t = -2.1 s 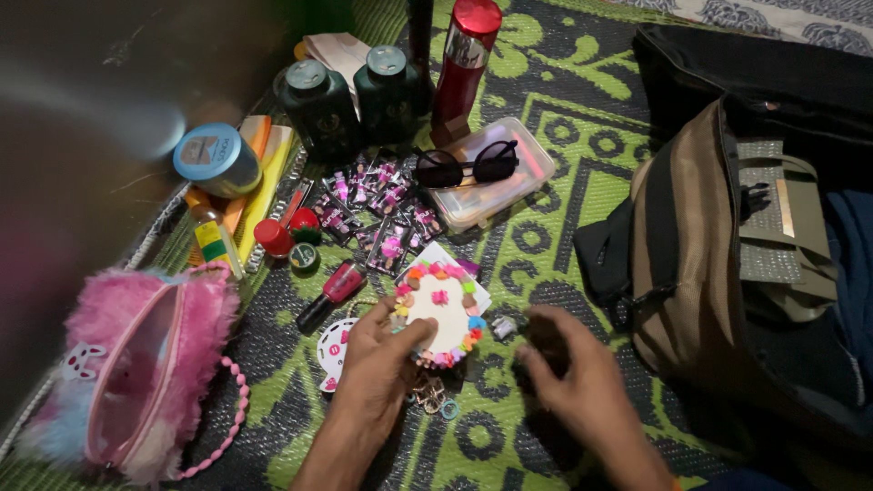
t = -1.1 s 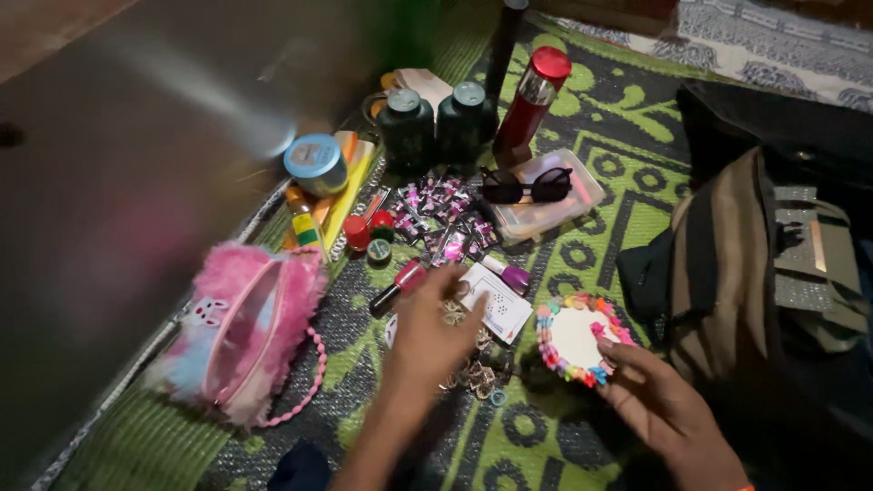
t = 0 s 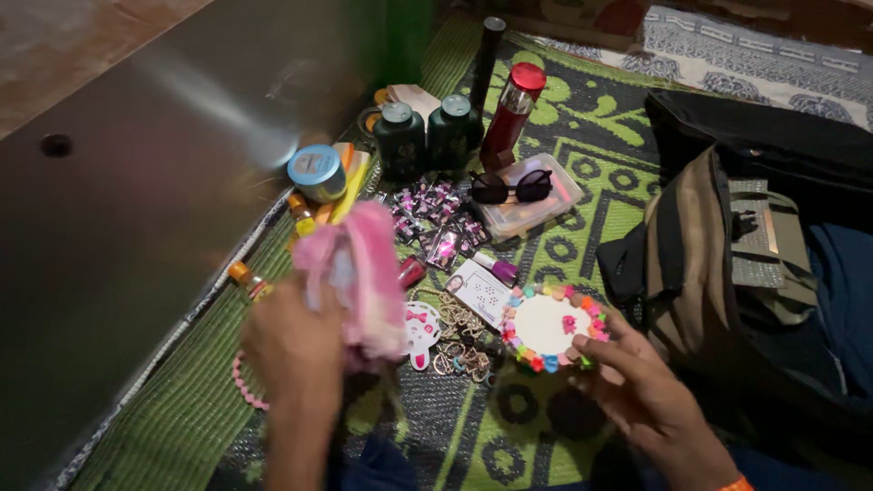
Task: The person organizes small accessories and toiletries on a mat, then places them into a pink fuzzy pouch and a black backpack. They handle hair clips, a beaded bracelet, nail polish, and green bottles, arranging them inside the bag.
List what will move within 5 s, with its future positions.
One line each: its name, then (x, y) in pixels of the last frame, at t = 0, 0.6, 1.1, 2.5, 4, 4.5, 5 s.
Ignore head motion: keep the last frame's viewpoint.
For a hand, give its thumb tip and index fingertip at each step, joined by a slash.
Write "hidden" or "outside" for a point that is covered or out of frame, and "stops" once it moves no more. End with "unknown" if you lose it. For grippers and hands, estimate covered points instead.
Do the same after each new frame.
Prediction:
round card of colorful mini hair clips: (552, 326) (550, 349) (537, 366) (524, 359) (362, 300) (340, 296) (316, 292)
pink fuzzy pouch with beaded strap: (352, 286) (514, 338) (527, 359) (514, 369) (366, 309) (377, 310) (380, 304)
white round card with pink bow: (420, 329) (420, 329) (420, 329) (420, 329) (427, 249) (372, 310) (368, 307)
left hand: (327, 286)/(308, 282) (494, 334)/(482, 333) (517, 354)/(502, 346) (517, 364)/(460, 320) (335, 295)/(296, 274) (356, 305)/(329, 269) (349, 303)/(320, 261)
right hand: (585, 340)/(585, 302) (581, 340)/(583, 320) (553, 352)/(579, 308) (544, 409)/(538, 349) (431, 253)/(451, 219) (370, 298)/(374, 267) (362, 319)/(379, 299)

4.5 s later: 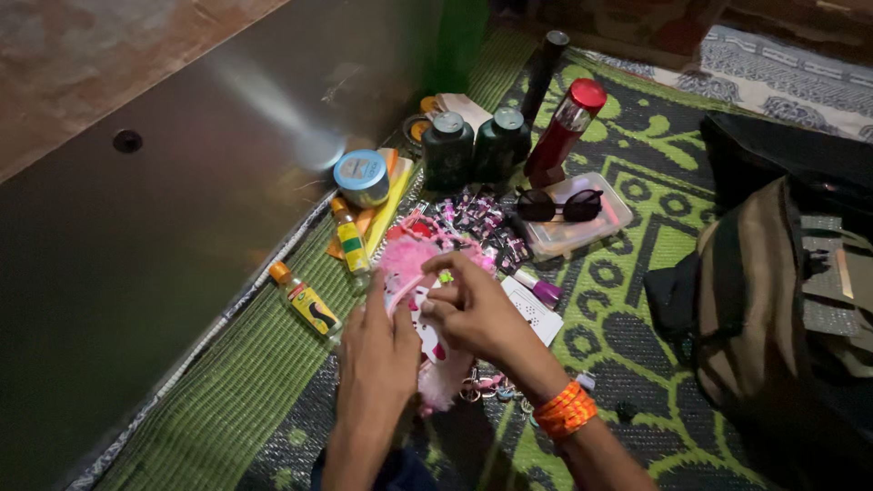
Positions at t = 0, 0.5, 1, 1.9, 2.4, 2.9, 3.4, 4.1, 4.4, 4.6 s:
round card of colorful mini hair clips: (389, 299) (366, 293) (344, 287) (233, 248) (287, 275) (303, 312) (355, 300) (364, 301) stops
pink fuzzy pouch with beaded strap: (426, 316) (429, 310) (331, 304) (221, 263) (279, 292) (305, 326) (344, 316) (356, 319) stops
white round card with pink bow: (423, 316) (416, 311) (328, 304) (214, 288) (256, 300) (293, 327) (319, 323) (363, 315) stops
pearl bead necklace: (483, 321) (483, 321) (483, 321) (430, 263) (380, 278) (366, 281) (531, 253) (602, 260) (582, 266) (609, 262)
left hand: (405, 309)/(378, 271) (398, 306)/(371, 263) (302, 302)/(254, 275) (163, 302)/(99, 272) (219, 284)/(194, 267) (270, 317)/(245, 321) (332, 309)/(294, 299) (441, 306)/(454, 280) (547, 317)/(540, 274) (509, 314)/(514, 312)
right hand: (421, 304)/(424, 272) (410, 323)/(425, 305) (466, 295)/(462, 286) (436, 349)/(397, 286) (418, 331)/(415, 302) (379, 283)/(367, 262) (563, 230)/(535, 232) (644, 239)/(630, 235) (620, 245)/(608, 245) (638, 242)/(640, 244)

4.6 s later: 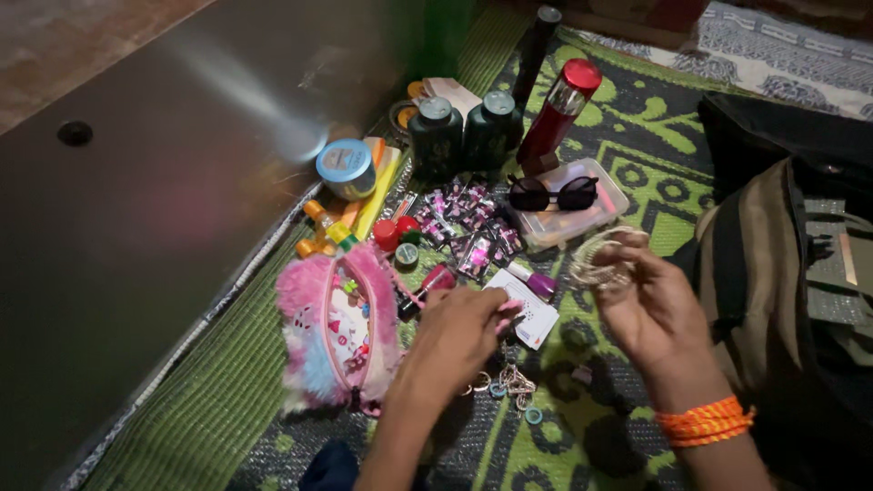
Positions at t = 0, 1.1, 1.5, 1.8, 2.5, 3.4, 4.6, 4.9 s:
pink fuzzy pouch with beaded strap: (340, 327) (332, 330) (338, 326) (330, 325) (337, 318) (351, 299) (346, 309) (322, 310)
white round card with pink bow: (340, 329) (340, 329) (340, 329) (340, 329) (340, 329) (340, 329) (330, 310) (327, 315)
pearl bead necklace: (603, 259) (532, 337) (479, 319) (390, 344) (354, 344) hidden (363, 348) (355, 351)
bunch of black hair clips: (504, 326) (504, 326) (504, 326) (504, 326) (504, 326) (504, 326) (517, 309) (520, 305)
left hand: (500, 316)/(505, 313) (486, 256)/(530, 263) (334, 341)/(293, 348) (317, 345)/(305, 359) (319, 334)/(317, 360) (334, 308)/(331, 337) (324, 313)/(319, 333) (335, 289)/(316, 256)
right hand: (633, 237)/(634, 239) (540, 293)/(497, 289) (495, 294)/(444, 279) (408, 309)/(375, 318) (366, 361)/(345, 343) (394, 364)/(379, 347) (442, 324)/(419, 283) (502, 316)/(519, 306)

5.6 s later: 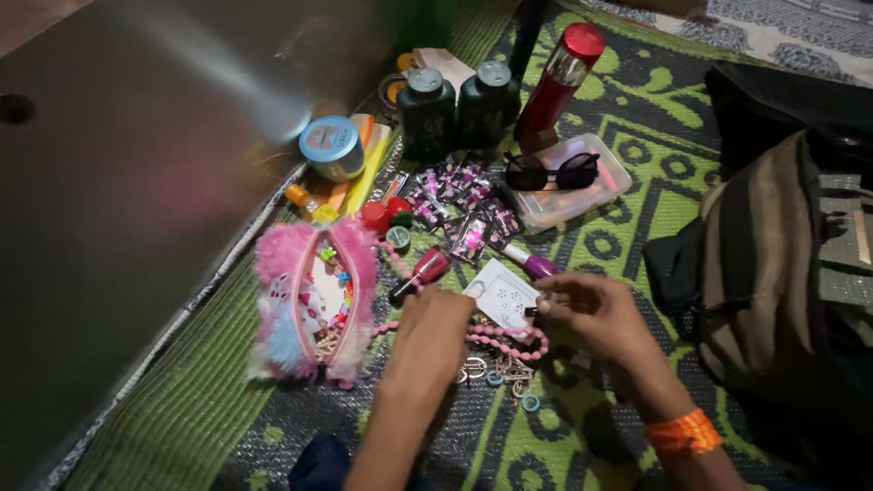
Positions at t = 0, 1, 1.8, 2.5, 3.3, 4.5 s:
bunch of black hair clips: (536, 308) (570, 317) (547, 346) (552, 359) (551, 361) (519, 314)
left hand: (449, 328)/(462, 320) (432, 286)/(436, 273) (544, 343)/(542, 340) (545, 355)/(543, 350) (542, 361)/(542, 367) (514, 317)/(509, 319)
right hand: (543, 311)/(539, 291) (594, 320)/(592, 307) (563, 354)/(561, 349) (574, 349)/(568, 334) (563, 343)/(563, 332) (542, 377)/(552, 368)

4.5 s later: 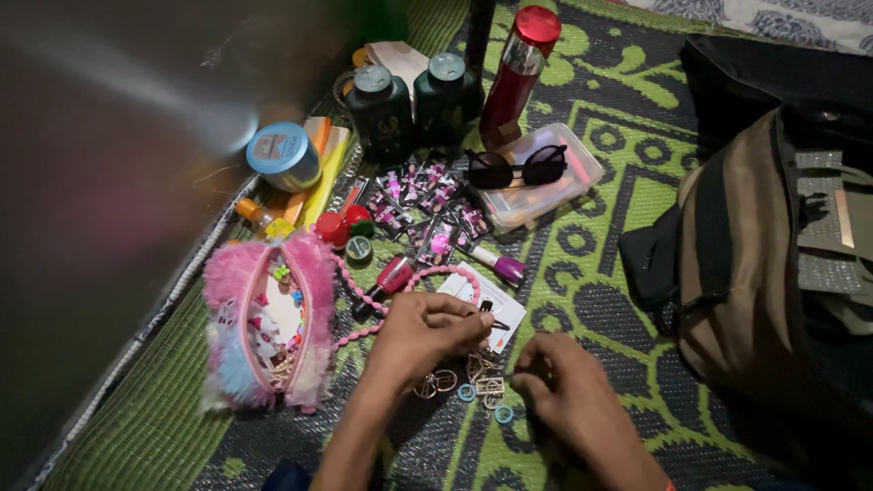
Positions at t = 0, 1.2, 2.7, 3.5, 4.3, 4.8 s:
bunch of black hair clips: (491, 318) (534, 335) (522, 346) (531, 343) (540, 348) (549, 345)
left hand: (483, 323)/(479, 324) (519, 339)/(518, 331) (498, 349)/(502, 337) (513, 344)/(515, 334) (516, 354)/(521, 345) (527, 349)/(530, 342)
right hand: (517, 382)/(528, 371) (547, 345)/(546, 323) (551, 350)/(544, 328) (558, 336)/(549, 323) (562, 334)/(555, 321) (573, 327)/(565, 325)

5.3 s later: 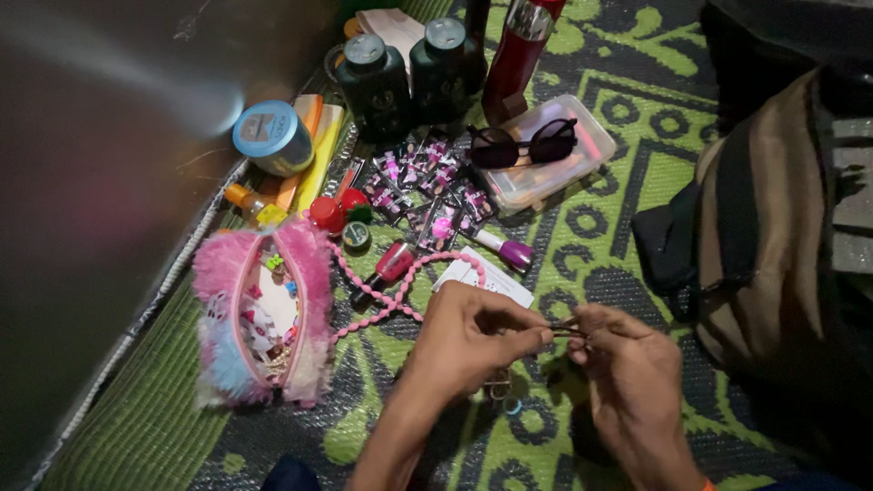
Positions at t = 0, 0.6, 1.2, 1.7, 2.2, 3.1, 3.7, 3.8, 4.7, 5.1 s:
bunch of black hair clips: (562, 330) (539, 331) (529, 328) (534, 346) (537, 325) (533, 354) (541, 314) (546, 307) (539, 325) (545, 331)
left hand: (541, 340)/(543, 327) (525, 330)/(527, 323) (520, 315)/(525, 312) (523, 341)/(528, 334) (532, 325)/(532, 314) (529, 360)/(521, 337) (532, 325)/(526, 310) (530, 323)/(523, 308) (535, 337)/(535, 323) (538, 344)/(533, 329)
right hand: (593, 323)/(586, 313) (560, 328)/(548, 319) (562, 326)/(550, 312) (552, 352)/(542, 341) (542, 327)/(532, 316) (578, 325)/(574, 311) (568, 327)/(559, 305) (572, 325)/(568, 303) (561, 334)/(547, 314) (566, 324)/(555, 328)

